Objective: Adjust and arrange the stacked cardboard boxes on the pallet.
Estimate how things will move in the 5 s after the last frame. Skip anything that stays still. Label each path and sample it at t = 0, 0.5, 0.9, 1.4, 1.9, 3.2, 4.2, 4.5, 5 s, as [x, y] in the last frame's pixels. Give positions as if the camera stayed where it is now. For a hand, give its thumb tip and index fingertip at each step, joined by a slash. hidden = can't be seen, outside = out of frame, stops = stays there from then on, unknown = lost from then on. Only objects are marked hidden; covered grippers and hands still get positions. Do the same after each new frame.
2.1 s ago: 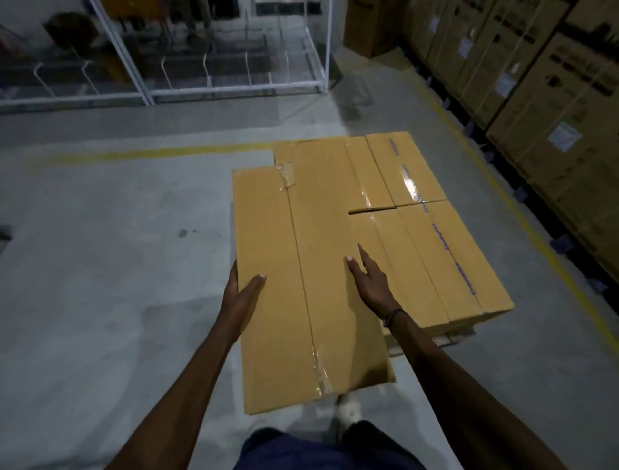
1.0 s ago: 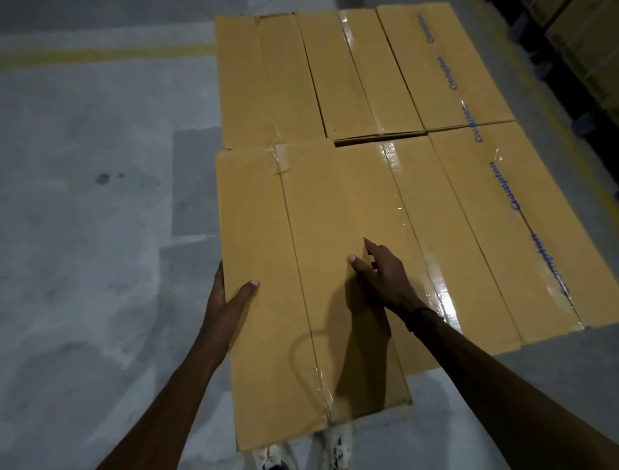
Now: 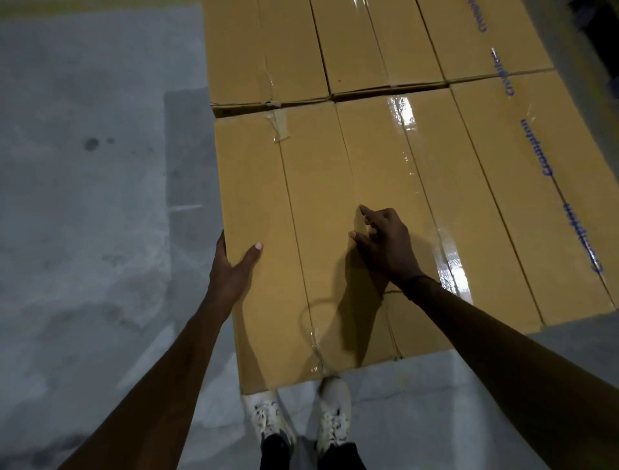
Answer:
left hand: [260, 242]/[231, 228] [268, 294]/[231, 273] [270, 325]/[233, 302] [271, 322]/[236, 301] [228, 310]/[201, 285] unknown
right hand: [355, 234]/[365, 208] [386, 332]/[387, 297] [394, 366]/[390, 315] [393, 356]/[393, 312] [402, 339]/[414, 275] outside outside outside outside

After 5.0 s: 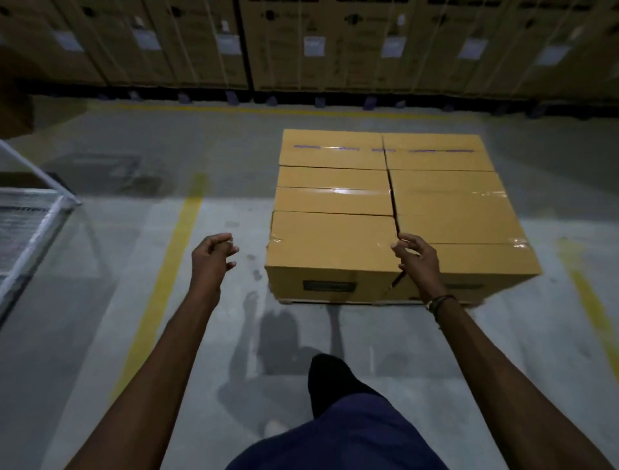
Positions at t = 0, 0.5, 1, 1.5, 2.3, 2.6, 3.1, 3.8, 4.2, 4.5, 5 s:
plain cardboard box with frayed edge: [333, 242] [333, 242] [333, 242] [329, 250] [338, 252] [342, 253] [346, 253] [363, 242] stops
left hand: [227, 244]/[232, 238] [206, 220]/[210, 217] [229, 240]/[232, 239] [269, 254]/[275, 258] [276, 253]/[286, 258] [279, 254]/[290, 259] [279, 254]/[290, 259] [268, 230]/[271, 231] [310, 213]/[313, 211] [359, 226]/[362, 224] [407, 256]/[417, 253]
right hand: [393, 246]/[398, 237] [313, 227]/[318, 218] [266, 234]/[268, 225] [271, 238]/[272, 230] [273, 238]/[275, 229] [276, 239]/[278, 228] [276, 239]/[278, 229] [313, 227]/[316, 223] [373, 255]/[379, 254] [407, 288]/[413, 287] [418, 277]/[425, 281]

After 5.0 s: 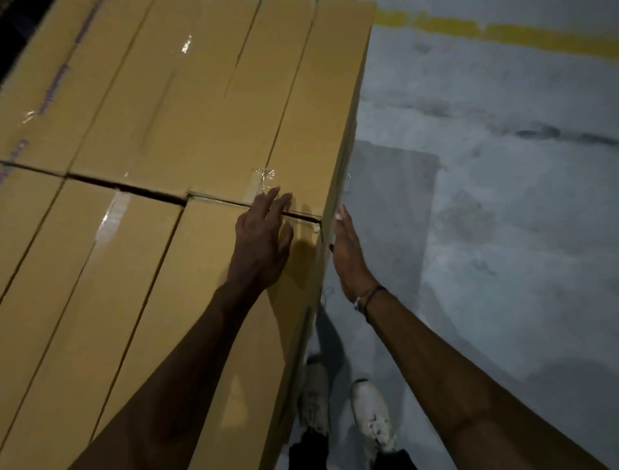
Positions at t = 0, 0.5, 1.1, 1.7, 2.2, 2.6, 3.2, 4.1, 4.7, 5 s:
plain cardboard box with taped centre seam: [288, 102] [283, 112] [271, 123] [268, 117] [264, 123] [269, 123] [267, 128] [289, 108] stops
left hand: [290, 223]/[287, 196] [301, 220]/[304, 194] [300, 219]/[305, 195] [301, 219]/[303, 195] [302, 219]/[302, 198] [301, 219]/[299, 199] [302, 219]/[301, 197] [310, 213]/[304, 197] outside outside
right hand: [337, 215]/[341, 201] [329, 209]/[331, 204] [326, 242]/[327, 239] [324, 235]/[322, 236] [323, 238]/[324, 237] [323, 241]/[327, 235] [332, 260]/[335, 256] [385, 199]/[372, 197] unknown

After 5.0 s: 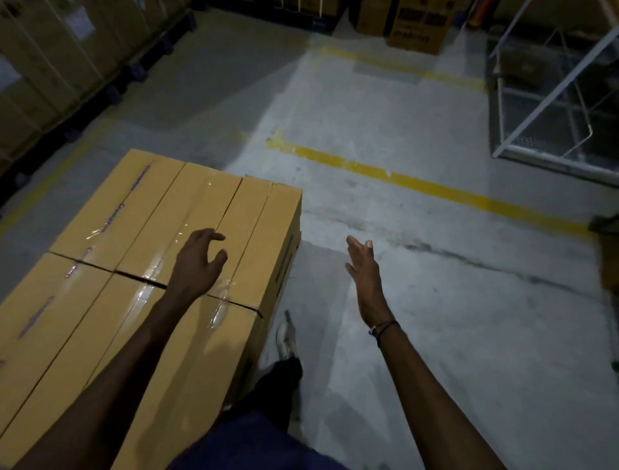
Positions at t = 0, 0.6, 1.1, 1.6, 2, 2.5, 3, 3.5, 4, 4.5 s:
plain cardboard box with taped centre seam: [251, 242] [251, 242] [251, 242] [251, 242] [251, 242] [251, 242] [253, 243] [253, 245] [255, 252] [256, 257]
left hand: [225, 253]/[221, 241] [215, 203]/[214, 205] [241, 172]/[234, 167] [259, 156]/[249, 157] [262, 172]/[251, 172] [262, 184]/[248, 189] [265, 193]/[249, 195] stops
right hand: [365, 245]/[348, 237] [323, 161]/[311, 167] [314, 102]/[302, 113] [292, 90]/[284, 103] [273, 116]/[268, 122] [263, 163]/[256, 167] [261, 178]/[254, 182] [260, 181]/[253, 182] [264, 194]/[260, 202] [263, 196]/[260, 210]

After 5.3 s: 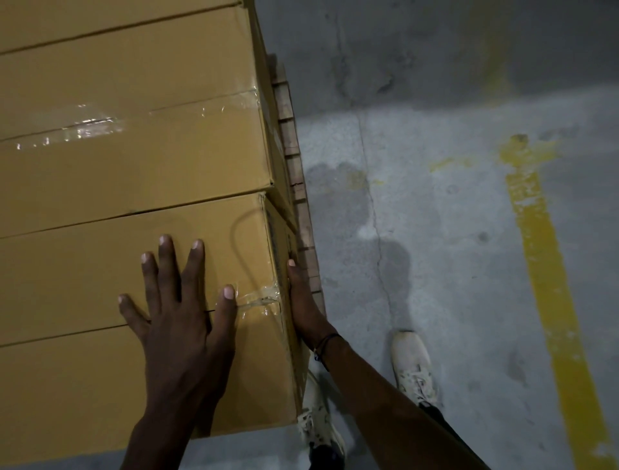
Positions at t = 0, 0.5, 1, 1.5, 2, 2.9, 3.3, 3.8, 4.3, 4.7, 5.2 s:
plain cardboard box with taped centre seam: [140, 325] [129, 337] stops
left hand: [225, 291]/[193, 244] [191, 265]/[171, 227] [206, 167]/[183, 129] [223, 182]/[201, 140] [220, 173]/[197, 131] [231, 166]/[213, 124] [231, 167]/[214, 126] [231, 167]/[213, 127] [167, 2]/outside outside [211, 8]/outside
right hand: [283, 257]/[282, 254] [310, 196]/[309, 206] [278, 130]/[274, 132] [265, 145]/[270, 129] [294, 147]/[296, 136] [277, 174]/[274, 190] [274, 174]/[276, 183] [271, 141]/[273, 160] outside/[301, 4] outside/[242, 8] outside

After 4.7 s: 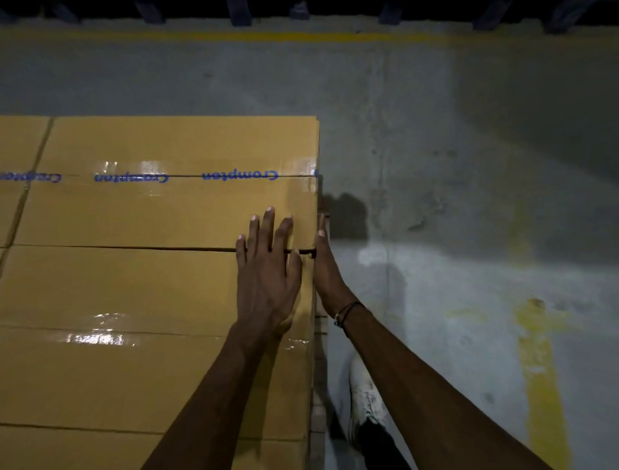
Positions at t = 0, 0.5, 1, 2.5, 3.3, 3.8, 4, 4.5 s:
left hand: [293, 250]/[285, 219] [291, 252]/[283, 223] [291, 251]/[284, 223] [278, 252]/[269, 225] unknown
right hand: [318, 229]/[312, 221] [315, 229]/[316, 215] [310, 236]/[310, 230] [382, 208]/[369, 205] unknown

